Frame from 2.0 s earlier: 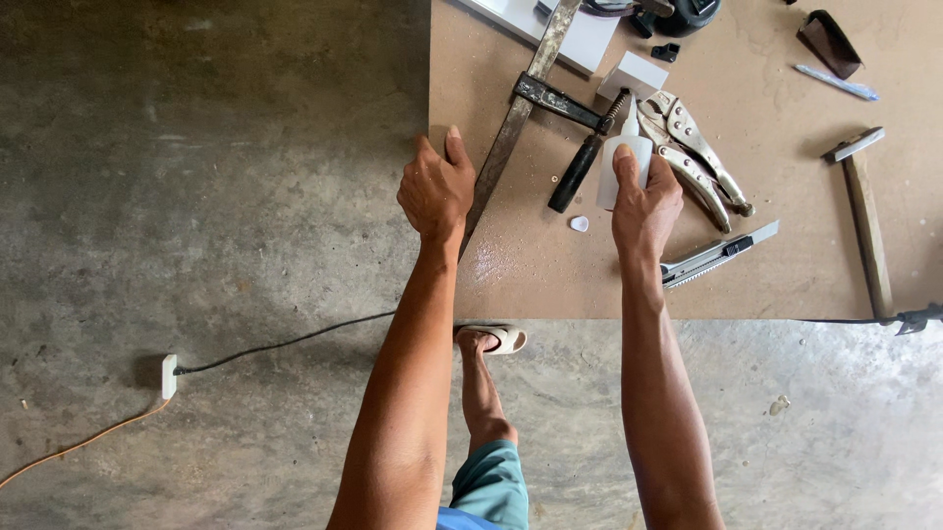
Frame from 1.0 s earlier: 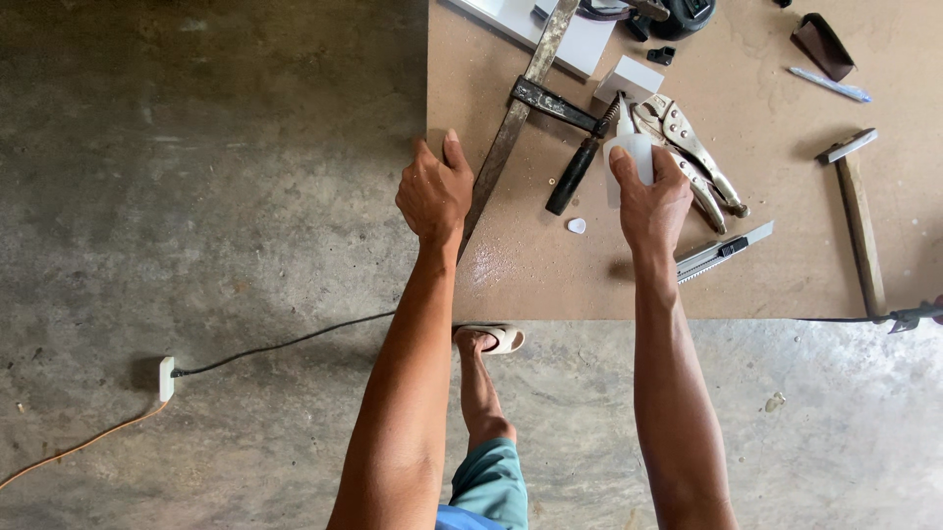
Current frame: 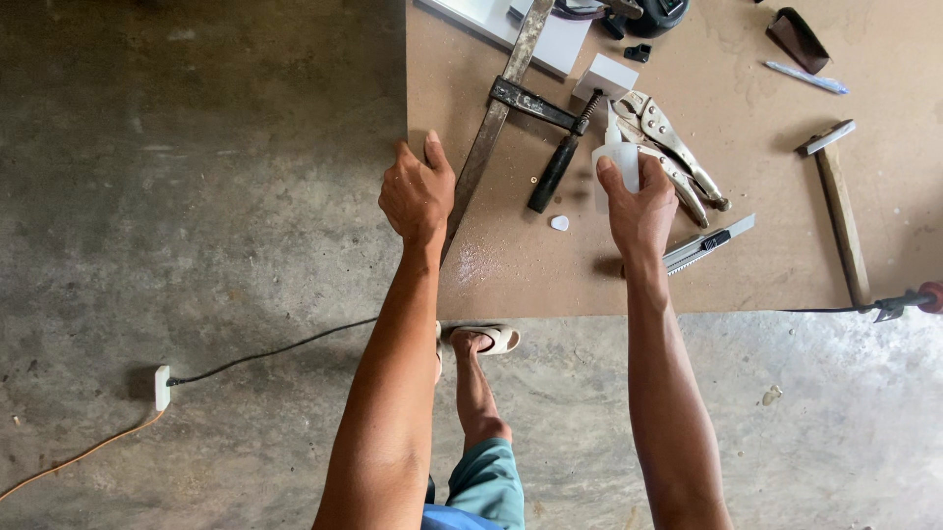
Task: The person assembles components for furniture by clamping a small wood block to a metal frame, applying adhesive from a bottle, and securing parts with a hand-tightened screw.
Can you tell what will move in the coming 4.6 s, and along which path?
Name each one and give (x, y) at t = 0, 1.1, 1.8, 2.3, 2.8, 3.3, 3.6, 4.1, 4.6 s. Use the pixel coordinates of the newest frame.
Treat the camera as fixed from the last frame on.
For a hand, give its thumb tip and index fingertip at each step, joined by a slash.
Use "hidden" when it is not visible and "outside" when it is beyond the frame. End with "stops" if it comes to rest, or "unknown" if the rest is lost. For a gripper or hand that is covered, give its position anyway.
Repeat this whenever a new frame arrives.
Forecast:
translucent glue bottle: (616, 162) (608, 158) (607, 155) (607, 157) (605, 157) (605, 158) (604, 157) (681, 173) (818, 199)
left hand: (430, 138)/(420, 161) (432, 137)/(419, 161) (431, 138)/(419, 162) (432, 139)/(420, 161) (431, 139)/(418, 162) (431, 137)/(419, 161) (431, 138)/(419, 160) (434, 138)/(420, 156) (499, 177)/(470, 124)
right hand: (603, 157)/(620, 164) (600, 154)/(610, 162) (602, 149)/(610, 158) (600, 151)/(610, 158) (597, 150)/(608, 159) (600, 153)/(609, 159) (600, 151)/(608, 158) (648, 184)/(714, 159) (798, 190)/(846, 198)

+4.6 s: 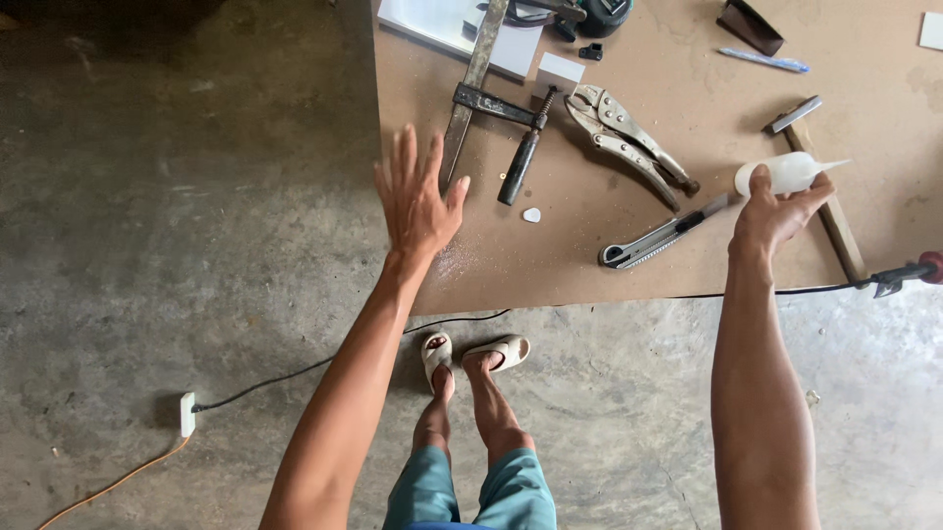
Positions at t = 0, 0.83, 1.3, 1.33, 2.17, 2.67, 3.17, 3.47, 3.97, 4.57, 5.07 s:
silver locking pliers: (628, 141) (628, 141) (628, 141) (628, 141) (628, 141) (611, 141) (614, 167) (613, 172) (611, 163) (618, 156) (620, 170)
small white block: (558, 74) (558, 74) (570, 84) (571, 82) hidden hidden (572, 68) (567, 84) (566, 80) (571, 72) (580, 86)
left hand: (466, 176)/(434, 130) (539, 84)/(567, 55) (550, 79)/(555, 80) (545, 77)/(551, 83) unknown
right hand: (760, 168)/(807, 170) (599, 158)/(645, 129) (613, 172)/(649, 132) (613, 171)/(650, 132) (612, 147)/(646, 120) (621, 157)/(641, 117) (620, 176)/(645, 129) (620, 177)/(641, 131) (622, 174)/(643, 121) (633, 168)/(635, 115) (631, 179)/(640, 126)

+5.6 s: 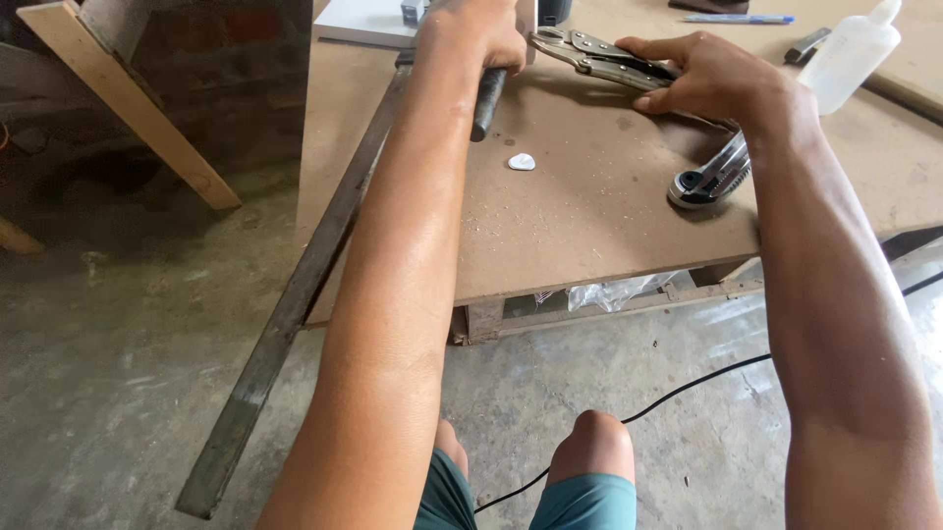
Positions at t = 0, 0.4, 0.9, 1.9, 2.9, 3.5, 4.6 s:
long metal bar clamp with black handle: (393, 91) (393, 91) (393, 91) (364, 131) (382, 99) (363, 128) (368, 118)
silver locking pliers: (616, 65) (620, 65) (613, 63) (605, 57) (598, 52) stops
small white block: (526, 26) (525, 34) (509, 21) (505, 29) stops
left hand: (504, 66)/(497, 61) (520, 21)/(501, 30) outside/(457, 13) (513, 113)/(469, 58) (475, 98)/(468, 79) (469, 70)/(482, 91) (475, 86)/(475, 107)
right hand: (642, 105)/(616, 42) (648, 106)/(617, 39) (641, 106)/(615, 40) (635, 79)/(629, 60) (639, 79)/(632, 60) (638, 88)/(626, 78) (617, 99)/(619, 68)

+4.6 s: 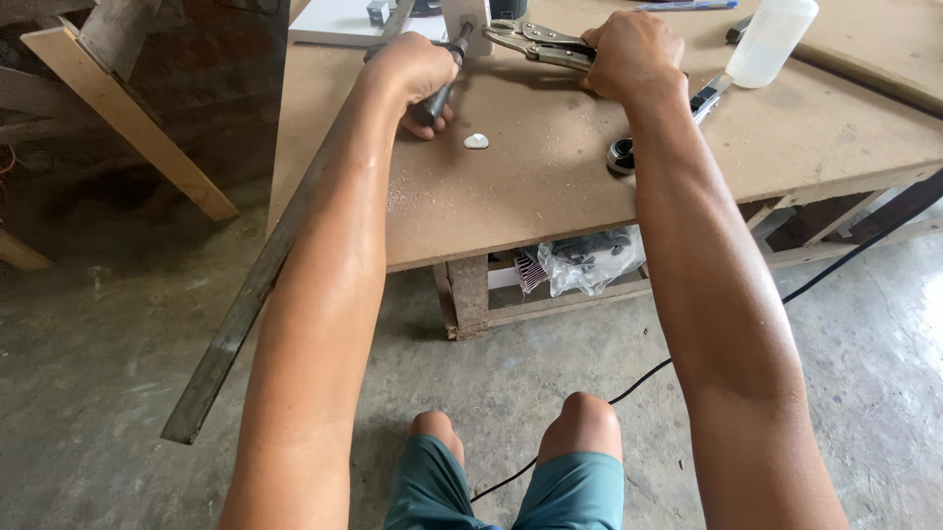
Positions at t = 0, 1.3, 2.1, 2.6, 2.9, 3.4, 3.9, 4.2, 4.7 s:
left hand: (445, 80)/(448, 100) (447, 79)/(433, 61) (451, 86)/(438, 61) (442, 78)/(449, 67) (458, 89)/(445, 70) (453, 84)/(438, 71) (434, 82)/(439, 78) (488, 99)/(438, 67) (494, 97)/(443, 64)

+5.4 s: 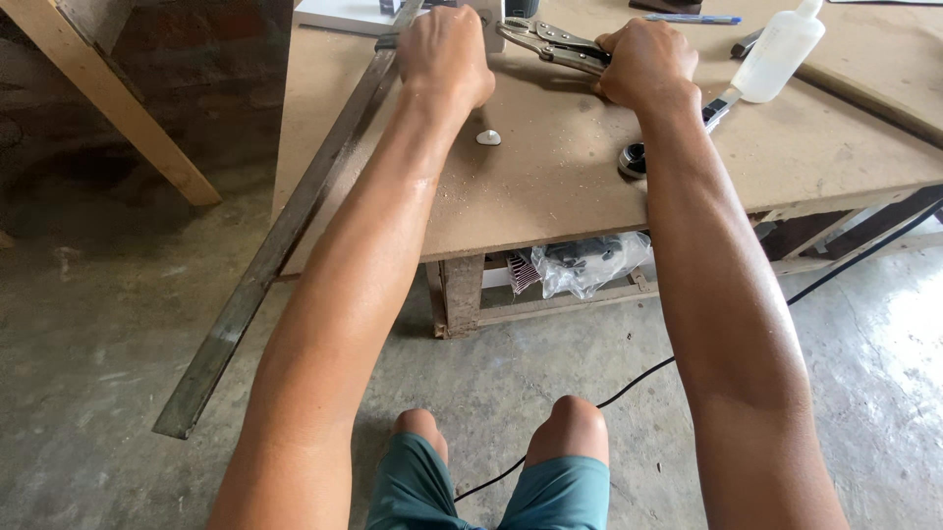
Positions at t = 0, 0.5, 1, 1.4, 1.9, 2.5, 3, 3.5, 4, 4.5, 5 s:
long metal bar clamp with black handle: (362, 103) (364, 104) (363, 107) (359, 107) (363, 106) (371, 100) (395, 98) (374, 101) (364, 99) stops
left hand: (457, 76)/(461, 57) (460, 79)/(460, 58) (470, 87)/(460, 56) (459, 56)/(455, 55) (459, 65)/(457, 61) (449, 67)/(454, 76) (464, 68)/(455, 89) (471, 55)/(436, 44) (479, 58)/(431, 32) (472, 53)/(446, 63) (488, 67)/(441, 42)

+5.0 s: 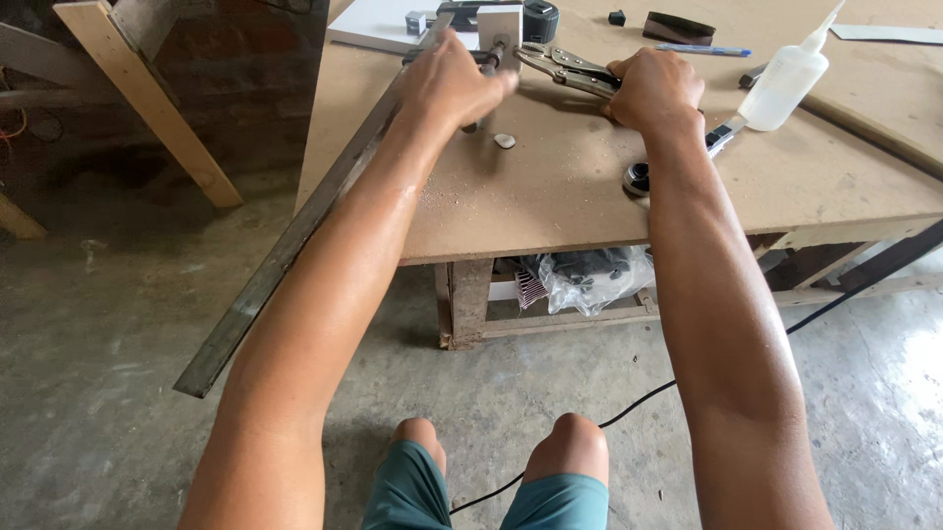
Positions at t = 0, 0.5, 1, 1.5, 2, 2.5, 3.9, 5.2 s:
long metal bar clamp with black handle: (385, 109) (383, 111) (382, 108) (367, 112) (320, 80) stops
left hand: (504, 87)/(461, 63) (485, 91)/(469, 67) (474, 97)/(470, 79) (479, 85)/(468, 83) (477, 5)/(463, 24) (504, 5)/(474, 21) (501, 8)/(471, 22) (497, 9)/(479, 17)
right hand: (612, 110)/(605, 82) (613, 111)/(603, 75) (612, 110)/(605, 74) (615, 112)/(609, 90) (607, 115)/(608, 70) (609, 115)/(613, 69) (576, 87)/(616, 100) (581, 89)/(620, 85)

